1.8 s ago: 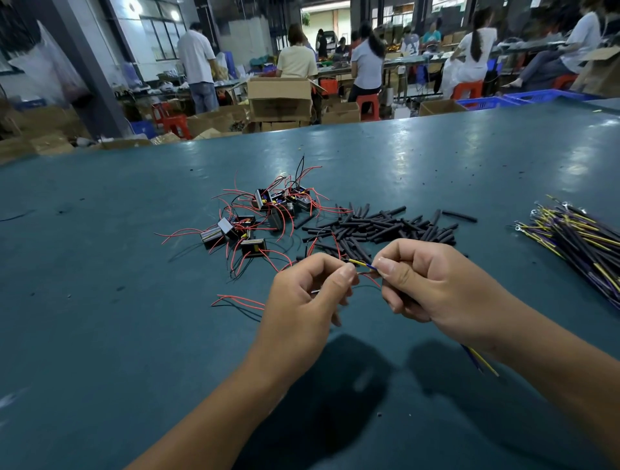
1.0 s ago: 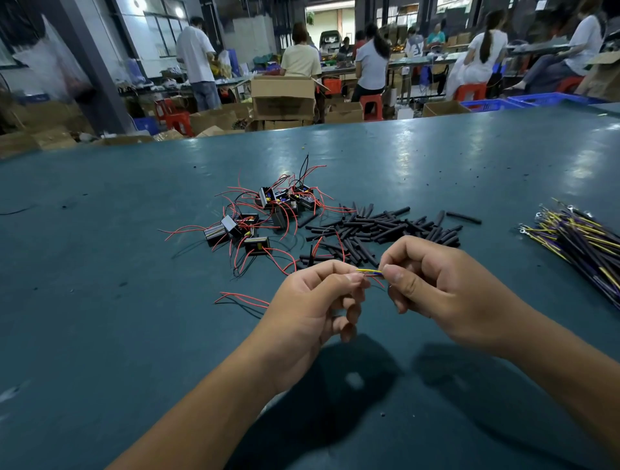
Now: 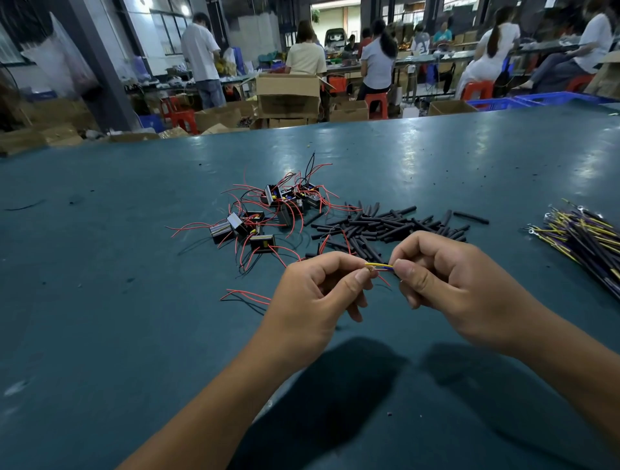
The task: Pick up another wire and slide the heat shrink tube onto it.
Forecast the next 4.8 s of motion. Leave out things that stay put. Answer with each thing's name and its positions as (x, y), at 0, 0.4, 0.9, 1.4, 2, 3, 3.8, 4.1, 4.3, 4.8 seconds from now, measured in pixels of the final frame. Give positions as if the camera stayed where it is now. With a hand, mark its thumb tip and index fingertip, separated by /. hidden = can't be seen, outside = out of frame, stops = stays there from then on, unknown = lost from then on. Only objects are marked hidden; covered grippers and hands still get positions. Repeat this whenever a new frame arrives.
small open driver module with red and black leads: hidden hidden hidden hidden (330, 311) (307, 308) (307, 308) (307, 308) (307, 308) (316, 305)
yellow and purple wire pair in black sleeve: (387, 267) (384, 267) (388, 266) (386, 267) (390, 261) (384, 273) (436, 296) (390, 263) (394, 265) (390, 269)
left hand: (365, 273)/(374, 277) (363, 273)/(370, 278) (366, 273)/(377, 273) (362, 273)/(373, 276) (349, 259)/(355, 271) (364, 272)/(360, 268) (388, 303)/(411, 285) (288, 231)/(304, 228) (281, 236)/(293, 232) (331, 277)/(329, 278)
right hand: (397, 261)/(393, 272) (394, 264)/(392, 275) (399, 262)/(394, 273) (397, 263)/(393, 274) (398, 262)/(399, 268) (387, 277)/(401, 276) (393, 271)/(398, 279) (398, 264)/(399, 268) (397, 270)/(397, 263) (392, 272)/(381, 269)

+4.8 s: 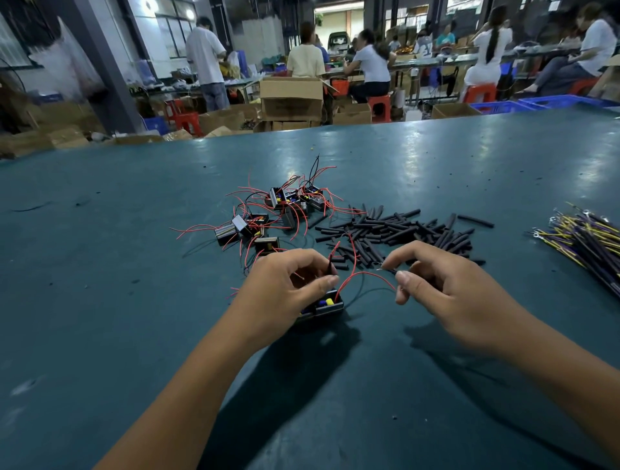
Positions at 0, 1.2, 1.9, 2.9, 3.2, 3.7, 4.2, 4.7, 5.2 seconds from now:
small open driver module with red and black leads: (322, 307) (353, 343) (353, 343) (355, 342) (356, 341) (355, 343) (361, 345) stops
yellow and purple wire pair in black sleeve: (394, 272) (436, 341) (390, 306) (404, 297) (399, 300) (408, 297) (409, 298) (405, 300) (411, 298)
left hand: (336, 279)/(334, 281) (377, 291)/(380, 307) (378, 292)/(384, 306) (370, 278)/(365, 299) (361, 283)/(358, 306) (353, 286)/(357, 271) (373, 280)/(364, 290) (366, 284)/(368, 307) (369, 289)/(364, 273)
right hand: (397, 276)/(386, 273) (382, 278)/(378, 281) (376, 281)/(375, 284) (372, 291)/(373, 293) (372, 294)/(372, 291) (377, 292)/(377, 294) (382, 288)/(376, 286) (381, 289)/(374, 287) (383, 288)/(380, 287)

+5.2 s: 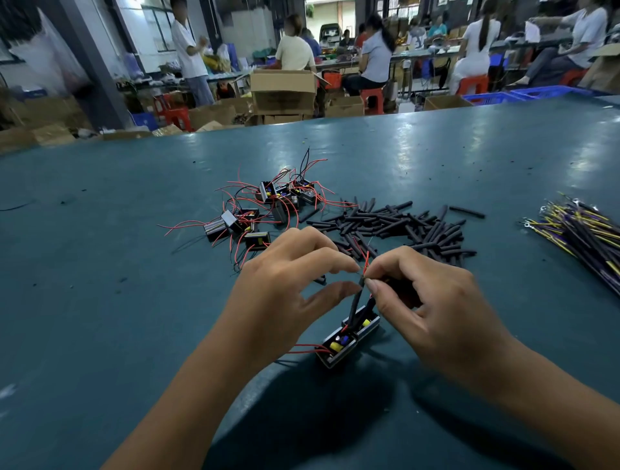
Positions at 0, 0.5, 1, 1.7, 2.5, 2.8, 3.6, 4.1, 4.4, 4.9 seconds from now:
left hand: (357, 282)/(352, 265) (357, 272)/(348, 269) (354, 284)/(353, 297) (355, 270)/(346, 277) (350, 278)/(354, 266) (356, 270)/(352, 272) (350, 272)/(348, 269) (354, 267)/(345, 273) (357, 270)/(351, 288) (354, 290)/(351, 301)

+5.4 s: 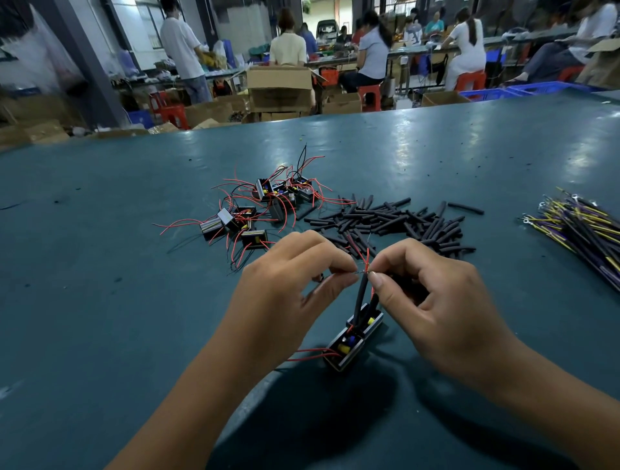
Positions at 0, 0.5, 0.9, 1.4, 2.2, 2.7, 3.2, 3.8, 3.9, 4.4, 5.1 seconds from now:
yellow and purple wire pair in black sleeve: (404, 284) (402, 286) (406, 286) (382, 290) (396, 280) (388, 284) (385, 286) (384, 288) (384, 287) (385, 291) (383, 292)
left hand: (350, 266)/(346, 267) (358, 273)/(354, 286) (342, 255)/(350, 276) (360, 264)/(372, 259) (370, 271)/(381, 275) (369, 275)/(377, 279) (368, 281)/(368, 281) (369, 281)/(372, 279) (372, 278)/(366, 272) (359, 264)/(362, 287) (375, 287)/(380, 283)
right hand: (372, 276)/(374, 281) (370, 277)/(371, 281) (372, 278)/(375, 284) (370, 267)/(373, 270) (377, 259)/(383, 271) (378, 260)/(378, 268) (373, 263)/(372, 266) (372, 266)/(372, 272) (372, 265)/(372, 271) (369, 267)/(373, 272) (372, 272)/(374, 275)

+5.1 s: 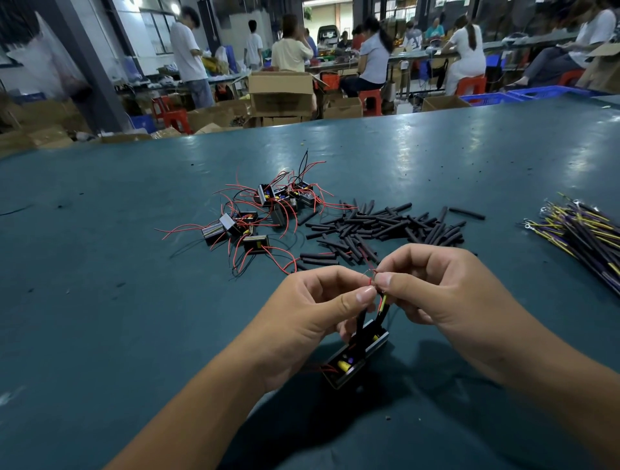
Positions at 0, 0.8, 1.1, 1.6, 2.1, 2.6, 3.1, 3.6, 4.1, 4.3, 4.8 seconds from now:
yellow and purple wire pair in black sleeve: (385, 301) (381, 302) (381, 303) (385, 308) (406, 294) (403, 296) (408, 292) stops
left hand: (377, 296)/(382, 292) (373, 292)/(372, 299) (374, 294)/(371, 290) (365, 280)/(364, 266) (360, 277)/(357, 278) (365, 295)/(353, 309) (358, 292)/(359, 278) (358, 278)/(353, 288) (354, 278)/(357, 299) (345, 277)/(347, 268) (361, 276)/(356, 273)
right hand: (374, 281)/(376, 284) (371, 278)/(369, 283) (369, 279)/(374, 291) (373, 284)/(371, 291) (369, 293)/(372, 301) stops

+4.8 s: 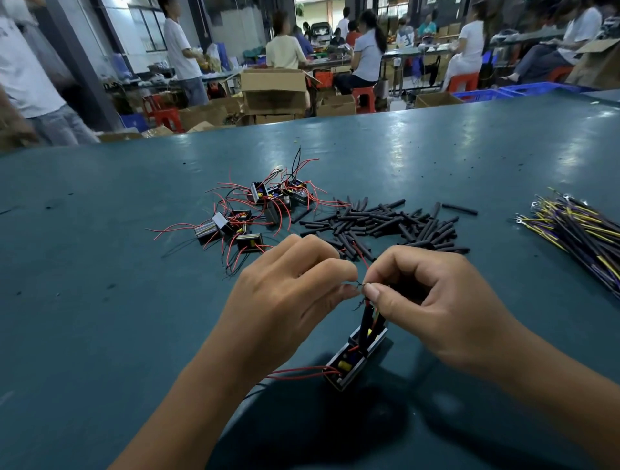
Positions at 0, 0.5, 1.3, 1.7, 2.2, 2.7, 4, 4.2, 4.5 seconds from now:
left hand: (354, 273)/(349, 269) (361, 272)/(355, 288) (346, 268)/(345, 263) (352, 272)/(342, 270) (357, 286)/(350, 299) (342, 280)/(339, 270) (351, 274)/(346, 271) (352, 273)/(343, 276) (355, 280)/(348, 290)

